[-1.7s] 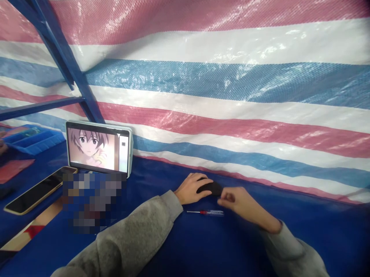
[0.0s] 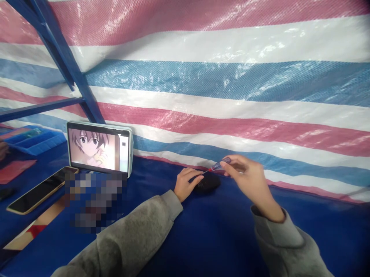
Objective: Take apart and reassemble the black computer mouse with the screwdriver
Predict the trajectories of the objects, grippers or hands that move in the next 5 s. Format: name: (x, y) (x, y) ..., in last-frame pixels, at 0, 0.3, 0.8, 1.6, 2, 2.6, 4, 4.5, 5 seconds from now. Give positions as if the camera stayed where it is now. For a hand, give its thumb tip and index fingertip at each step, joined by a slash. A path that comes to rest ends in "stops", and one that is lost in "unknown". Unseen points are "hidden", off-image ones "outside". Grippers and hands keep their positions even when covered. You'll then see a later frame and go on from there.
black computer mouse: (206, 183) (206, 183) (205, 183) (205, 183) (205, 183) (208, 183) (213, 184) (215, 185) (217, 186)
small screwdriver with clear and red handle: (213, 168) (213, 167) (213, 167) (213, 166) (212, 167) (228, 163) (226, 174) (228, 174) (230, 174)
left hand: (203, 176)/(204, 174) (202, 175)/(204, 176) (200, 174)/(202, 173) (199, 173)/(200, 175) (197, 173)/(199, 175) (214, 197)/(211, 176) (204, 190)/(215, 181) (206, 190)/(216, 182) (207, 192)/(217, 183)
right hand: (223, 163)/(224, 163) (222, 163)/(223, 163) (223, 160)/(224, 162) (224, 160)/(224, 161) (224, 159)/(224, 162) (236, 154)/(238, 157) (226, 164)/(227, 169) (230, 164)/(229, 169) (232, 167)/(228, 167)

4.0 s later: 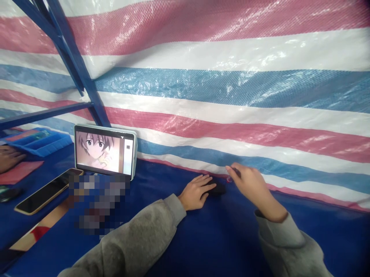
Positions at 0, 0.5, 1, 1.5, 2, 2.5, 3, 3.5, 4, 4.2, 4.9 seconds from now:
right hand: (229, 168)/(230, 174) (233, 168)/(232, 174) (235, 171)/(231, 172) (232, 168)/(233, 171) (234, 169)/(229, 167) (235, 173)/(233, 174) (233, 170)/(228, 168) (236, 173)/(229, 171) (232, 172)/(229, 173) (229, 170)/(230, 174) (232, 172)/(230, 173)

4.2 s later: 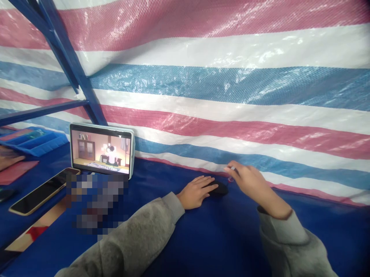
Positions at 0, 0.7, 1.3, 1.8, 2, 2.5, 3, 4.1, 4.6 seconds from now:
right hand: (227, 168)/(228, 172) (230, 170)/(228, 171) (233, 169)/(229, 169) (232, 167)/(227, 162) (227, 167)/(227, 167) (229, 166)/(230, 168) (234, 168)/(229, 167) (231, 166)/(229, 167) (229, 165)/(234, 172)

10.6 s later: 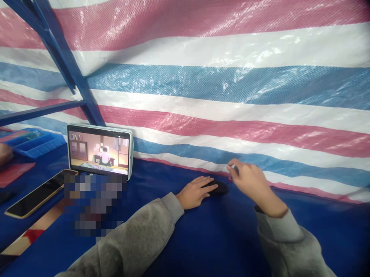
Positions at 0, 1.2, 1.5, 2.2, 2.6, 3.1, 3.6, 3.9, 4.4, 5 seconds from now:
black computer mouse: (217, 188) (213, 187) (212, 185) (211, 189) stops
small screwdriver with clear and red handle: (230, 177) (220, 193) (210, 212) (204, 216) stops
left hand: (209, 194)/(218, 186) (207, 195)/(217, 183) (208, 188)/(213, 178) (207, 186)/(211, 181) (205, 189)/(208, 186) (205, 185)/(208, 185) stops
right hand: (229, 167)/(228, 167) (226, 188)/(222, 191) (221, 212)/(215, 211) (215, 192)/(213, 182) stops

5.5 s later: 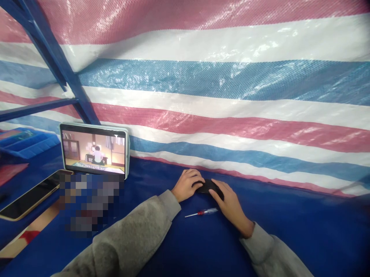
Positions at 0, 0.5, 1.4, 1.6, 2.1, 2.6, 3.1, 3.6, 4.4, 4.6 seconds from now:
small screwdriver with clear and red handle: (202, 213) (202, 213) (202, 213) (202, 213) (202, 213) (202, 212) (220, 169) (222, 170) (222, 174) (222, 174)
left hand: (203, 183)/(205, 183) (203, 182)/(204, 181) (207, 193)/(209, 182) (204, 182)/(207, 177) (210, 196)/(212, 178) (208, 191)/(209, 176) (209, 192)/(211, 179) stops
right hand: (212, 190)/(211, 181) (212, 190)/(211, 181) (212, 192)/(213, 178) (217, 192)/(215, 178) (213, 189)/(211, 184) (218, 215)/(213, 211) (221, 162)/(222, 165) (224, 165)/(226, 169) (221, 166)/(224, 169) (222, 166)/(219, 166)

